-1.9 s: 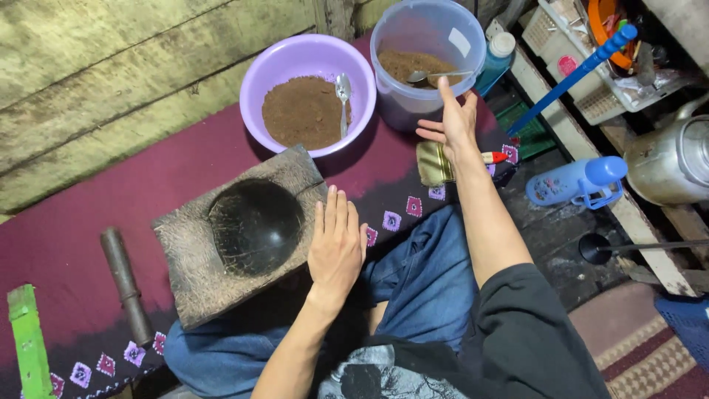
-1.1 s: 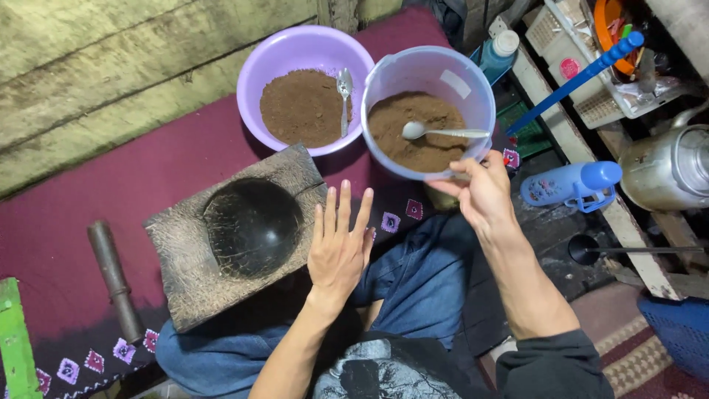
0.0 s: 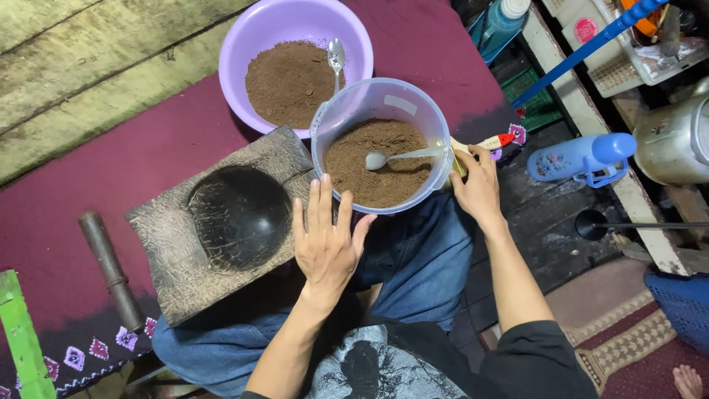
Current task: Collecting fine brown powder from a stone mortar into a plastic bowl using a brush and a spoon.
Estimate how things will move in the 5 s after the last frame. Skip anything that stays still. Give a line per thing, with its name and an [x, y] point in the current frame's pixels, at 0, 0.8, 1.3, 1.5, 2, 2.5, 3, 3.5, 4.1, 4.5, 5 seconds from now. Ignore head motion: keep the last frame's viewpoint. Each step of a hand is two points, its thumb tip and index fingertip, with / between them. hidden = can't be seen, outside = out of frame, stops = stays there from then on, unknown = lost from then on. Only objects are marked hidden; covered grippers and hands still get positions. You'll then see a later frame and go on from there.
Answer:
metal spoon: [401, 156] [401, 165] [398, 157] [400, 156] [385, 152] [410, 130] [404, 139] [402, 141] [403, 144] [396, 145] [403, 146]
left hand: [375, 214]/[346, 192] [364, 212]/[328, 174] [361, 210]/[325, 175] [360, 211]/[330, 178] [354, 213]/[335, 191] [342, 225]/[326, 205] [342, 221]/[328, 203] [342, 221]/[329, 202] [273, 295]/[287, 266] [309, 360]/[312, 369] [314, 339]/[304, 347]
right hand: [452, 174]/[458, 150] [410, 170]/[412, 158] [409, 162]/[406, 153] [411, 161]/[409, 148] [389, 151]/[383, 143] [413, 125]/[411, 125] [396, 142]/[395, 142] [400, 136]/[394, 139] stops

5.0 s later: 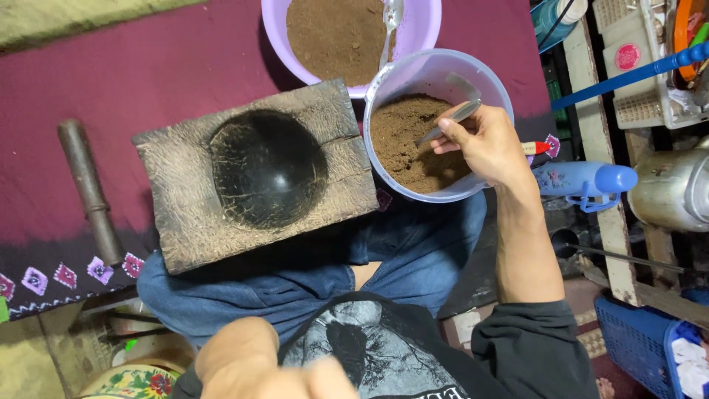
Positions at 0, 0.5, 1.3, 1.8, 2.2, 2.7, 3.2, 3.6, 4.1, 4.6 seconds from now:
metal spoon: [441, 129] [447, 125] [457, 112] [376, 102] [310, 126] [266, 153] [290, 158] [438, 110] [454, 97] [431, 122]
left hand: [323, 316]/[313, 323] [358, 210]/[338, 194] [294, 208]/[269, 192] [227, 189]/[196, 186] [230, 181]/[211, 179] [224, 176]/[210, 175] [231, 177]/[217, 179] [347, 184]/[327, 174] [367, 178]/[347, 164] [367, 180]/[348, 166]
right hand: [445, 119]/[439, 120] [450, 113]/[442, 114] [474, 95]/[467, 98] [391, 85]/[381, 84] [313, 116]/[309, 116] [279, 154]/[268, 149] [305, 167]/[290, 161] [457, 112]/[448, 113] [462, 92]/[457, 90] [433, 121]/[425, 120]

